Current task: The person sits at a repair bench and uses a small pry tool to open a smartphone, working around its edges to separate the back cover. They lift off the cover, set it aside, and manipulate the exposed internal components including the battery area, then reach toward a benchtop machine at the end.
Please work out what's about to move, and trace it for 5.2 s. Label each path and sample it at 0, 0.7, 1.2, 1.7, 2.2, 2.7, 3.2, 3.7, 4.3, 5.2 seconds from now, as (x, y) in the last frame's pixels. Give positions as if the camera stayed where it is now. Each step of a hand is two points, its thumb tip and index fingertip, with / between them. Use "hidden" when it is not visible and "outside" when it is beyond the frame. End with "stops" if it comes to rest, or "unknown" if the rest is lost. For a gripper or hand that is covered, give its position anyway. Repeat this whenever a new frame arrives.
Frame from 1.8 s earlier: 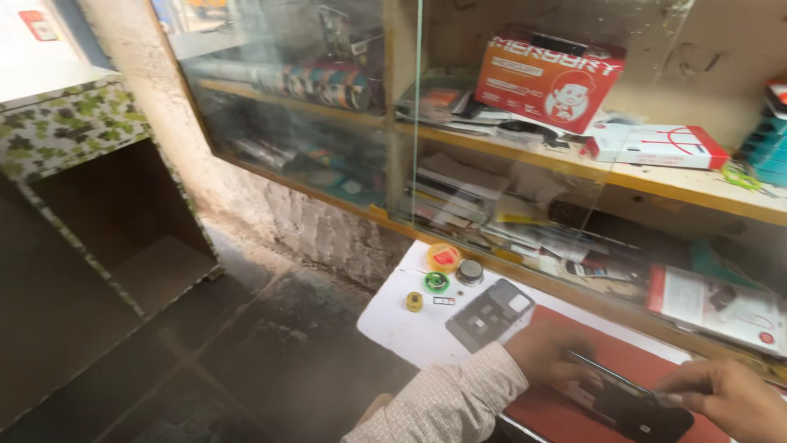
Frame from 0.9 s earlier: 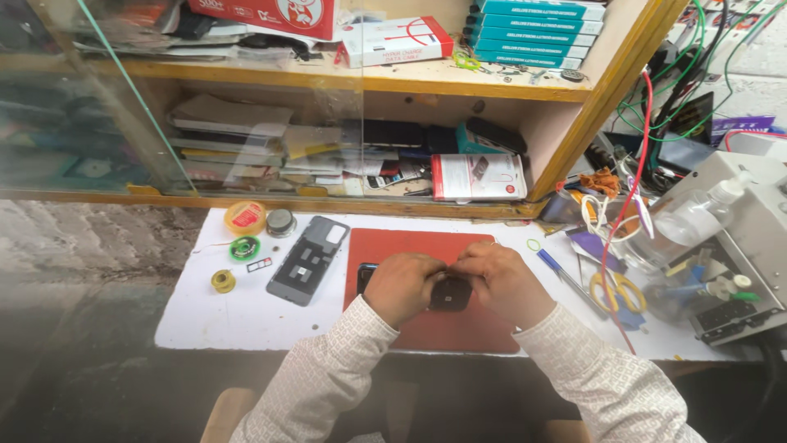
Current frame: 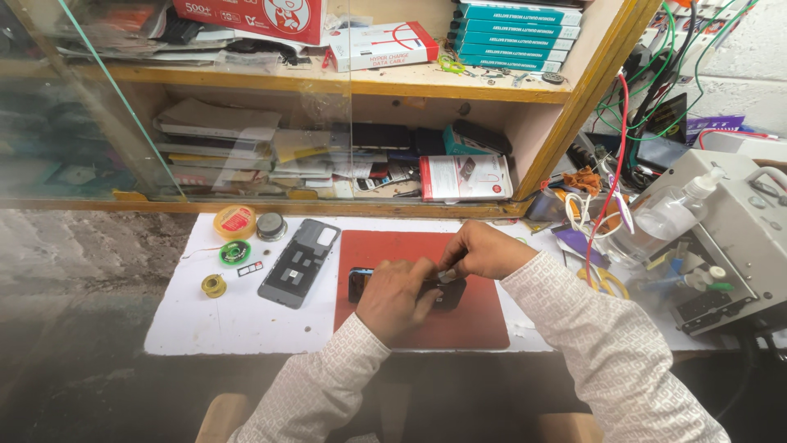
smartphone body with battery: (407, 288) (407, 287) (409, 290) (409, 280) (413, 277) (411, 274) (411, 273) (408, 276) (400, 278) (400, 278)
black phone inner frame: (443, 293) (446, 290) (450, 292) (444, 282) (443, 274) (439, 276) (439, 275) (435, 279) (425, 279) (425, 279)
small flat metal pry blade: (448, 276) (446, 273) (447, 270) (476, 251) (450, 280) (482, 276) (480, 276) (473, 278) (438, 288) (537, 284)
small black camera cover: hidden hidden hidden hidden (447, 264) (447, 264) (447, 264) (447, 264) (414, 278) (297, 228)
left hand: (437, 294)/(427, 278) (450, 303)/(439, 277) (440, 296)/(437, 280) (434, 287)/(437, 274) (441, 285)/(443, 257) (449, 290)/(443, 236) (449, 289)/(440, 231) (445, 286)/(433, 239) (429, 287)/(431, 272) (300, 229)/(303, 221)
right hand: (451, 279)/(443, 271) (453, 276)/(444, 267) (451, 277)/(445, 266) (473, 257)/(469, 248) (462, 293)/(459, 278) (492, 289)/(494, 278) (493, 291)/(493, 278) (488, 294)/(487, 281) (441, 298)/(444, 287) (531, 281)/(535, 273)

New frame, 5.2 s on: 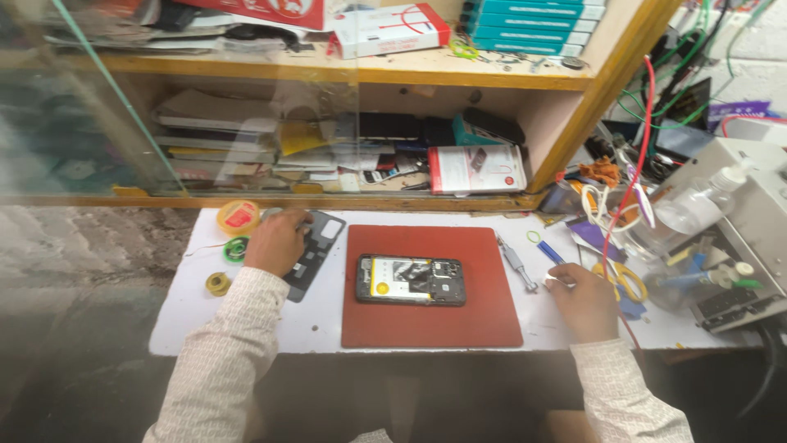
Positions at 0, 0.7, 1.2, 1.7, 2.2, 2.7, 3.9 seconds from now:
gray precision screwdriver: (515, 262) (508, 255) (513, 262) (493, 279) (480, 272) (478, 271) (460, 255)
left hand: (307, 228)/(310, 220) (397, 314)/(387, 254) (395, 316)/(382, 253) (392, 313)/(382, 253) (390, 312)/(382, 254) (390, 313)/(382, 254) outside/(498, 409)
right hand: (550, 281)/(554, 272) (509, 270)/(520, 262) (523, 276)/(529, 270) (504, 281)/(498, 272) (491, 272)/(488, 265) (488, 273)/(484, 265) (447, 262)/(457, 244)

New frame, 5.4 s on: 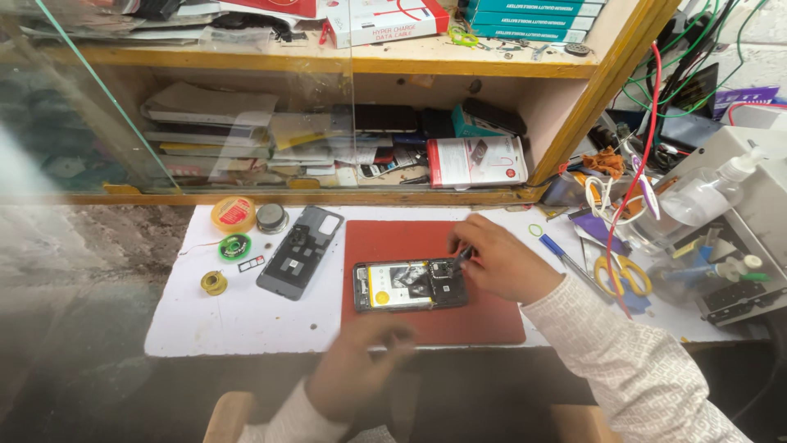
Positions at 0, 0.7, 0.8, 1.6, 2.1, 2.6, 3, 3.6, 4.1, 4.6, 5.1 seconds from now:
gray precision screwdriver: (465, 256) (472, 266) (478, 265) (486, 278) (491, 276) (535, 266) stops
left hand: (408, 350)/(409, 335) (378, 301)/(376, 296) (378, 301)/(376, 295) (435, 275)/(439, 274) (452, 267)/(455, 261) (414, 315)/(405, 251) (396, 318)/(388, 258) (397, 315)/(396, 265) (399, 313)/(393, 255) (400, 313)/(387, 254) (400, 311)/(381, 253)
right hand: (458, 263)/(455, 249) (482, 275)/(470, 259) (492, 277)/(482, 262) (497, 289)/(503, 276) (501, 287)/(508, 278) (544, 276)/(547, 271) (543, 275)/(548, 269) (463, 309)/(477, 239) (464, 308)/(465, 249) (464, 310)/(471, 283) (465, 312)/(471, 283)

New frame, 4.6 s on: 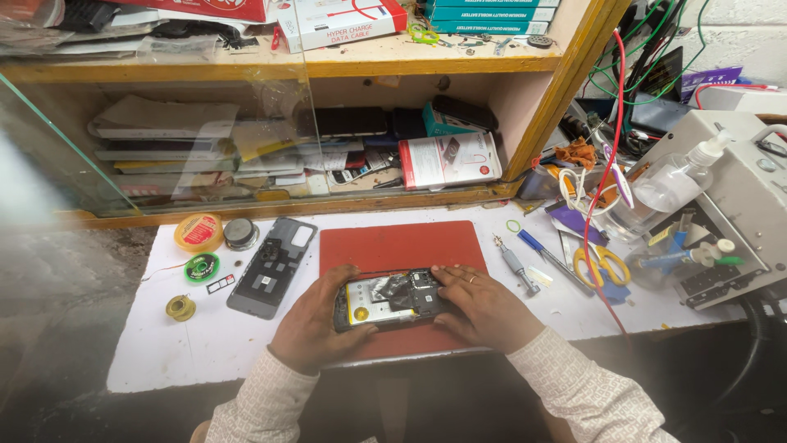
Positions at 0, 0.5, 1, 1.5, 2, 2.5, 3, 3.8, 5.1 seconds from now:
smartphone body with battery: (391, 299) (391, 299) (389, 298) (387, 297) (387, 300) (394, 301) (396, 299) (393, 281) (377, 265)
black phone inner frame: (412, 297) (411, 296) (408, 294) (404, 293) (405, 294) (412, 297) (414, 293) (407, 270) (372, 247)
left hand: (371, 331)/(353, 270) (372, 328)/(348, 269) (369, 323)/(344, 269) (371, 329)/(340, 263) (375, 340)/(342, 261) (378, 341)/(356, 278) (377, 343)/(358, 277) (379, 331)/(350, 270) (319, 220)/(384, 212)
right hand: (440, 320)/(445, 292) (441, 323)/(445, 292) (439, 317)/(444, 291) (440, 324)/(440, 290) (453, 321)/(442, 295) (423, 332)/(446, 259) (441, 328)/(448, 249) (434, 303)/(440, 250) (394, 256)/(409, 224)

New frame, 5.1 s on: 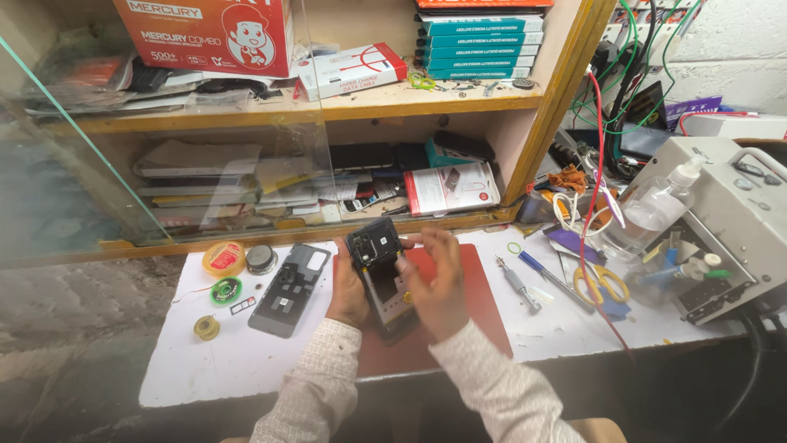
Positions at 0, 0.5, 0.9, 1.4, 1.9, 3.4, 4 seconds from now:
black phone inner frame: (380, 265) (380, 265) (387, 269) (431, 267) (468, 273) (445, 259) (293, 286)
gray phone back cover: (289, 290) (289, 290) (289, 290) (289, 290) (289, 290) (289, 290) (266, 329)
left hand: (334, 239)/(390, 232) (329, 244)/(381, 219) (328, 250)/(379, 222) (325, 245)/(378, 221) (333, 241)/(390, 237) (337, 305)/(306, 278) (293, 363)/(242, 339)
right hand: (399, 268)/(411, 240) (372, 315)/(400, 262) (384, 314)/(409, 256) (442, 292)/(438, 249) (498, 285)/(458, 262) (449, 288)/(434, 278) (294, 296)/(306, 287)

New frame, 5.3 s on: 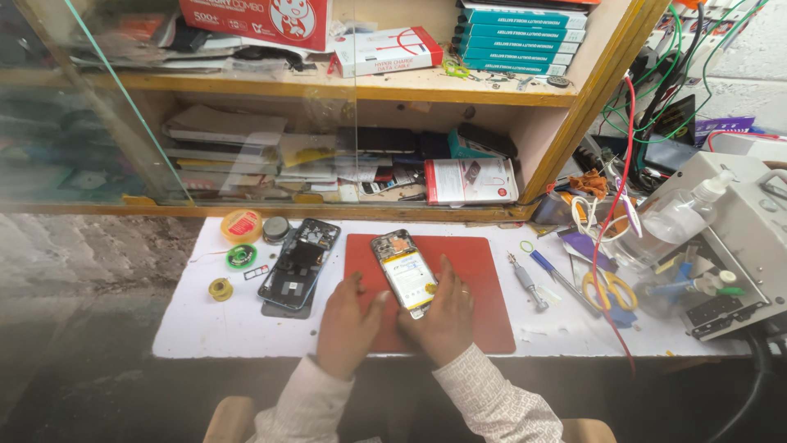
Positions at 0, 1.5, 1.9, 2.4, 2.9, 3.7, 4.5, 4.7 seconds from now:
smartphone body with battery: (407, 273) (430, 275) stops
left hand: (384, 295)/(361, 275) (429, 283)/(423, 256) (427, 285)/(421, 255) (427, 284)/(420, 255) (419, 280)/(423, 254) stops
right hand: (404, 309)/(446, 256) (454, 297)/(469, 252) (450, 299)/(463, 255) (452, 295)/(460, 259) (456, 294)/(462, 259) stops

